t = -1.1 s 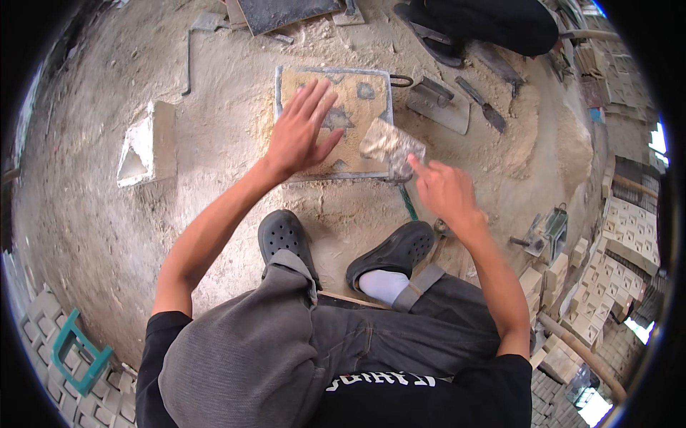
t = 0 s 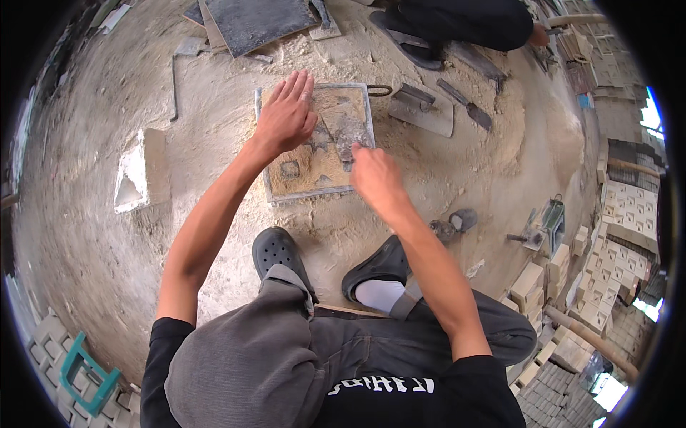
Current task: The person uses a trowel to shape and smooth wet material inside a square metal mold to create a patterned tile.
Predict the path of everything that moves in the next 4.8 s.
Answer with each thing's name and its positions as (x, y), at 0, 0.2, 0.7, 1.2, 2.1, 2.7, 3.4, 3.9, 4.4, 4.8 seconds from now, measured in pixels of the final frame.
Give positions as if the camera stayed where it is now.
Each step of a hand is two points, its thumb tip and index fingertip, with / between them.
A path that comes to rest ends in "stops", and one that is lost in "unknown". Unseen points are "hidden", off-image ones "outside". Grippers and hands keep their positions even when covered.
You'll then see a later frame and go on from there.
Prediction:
flat paddle trowel with wooden handle: (353, 147) (352, 168) (340, 156) (411, 145) (358, 112) (357, 151) (349, 117) (349, 185) (336, 225) (311, 209)
left hand: (310, 109)/(308, 74) (307, 112)/(304, 79) (287, 109)/(282, 80) (376, 186)/(373, 144) (262, 171)/(263, 181) (226, 197)/(229, 197) (227, 214)/(226, 205) (232, 226)/(234, 229) (224, 231)/(235, 244) (213, 237)/(212, 233)
right hand: (358, 157)/(361, 156) (357, 190)/(359, 189) (342, 180)/(345, 182) (413, 174)/(411, 161) (366, 141)/(367, 135) (366, 180)/(365, 170) (358, 147)/(359, 143) (363, 213)/(365, 205) (356, 252)/(351, 236) (327, 238)/(327, 236)

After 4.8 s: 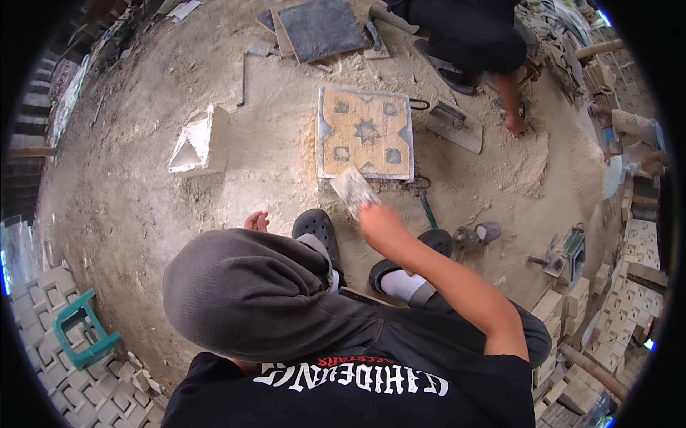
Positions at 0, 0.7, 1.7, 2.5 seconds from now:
flat paddle trowel with wooden handle: (356, 194) (371, 214) (404, 144) (430, 225)
left hand: (259, 213)/(258, 211) (321, 141)/(307, 116) (387, 231)/(394, 215) (305, 180)/(306, 179)
right hand: (366, 221)/(366, 221) (382, 238)/(382, 235) (412, 168)/(412, 166) (445, 241)/(444, 241)

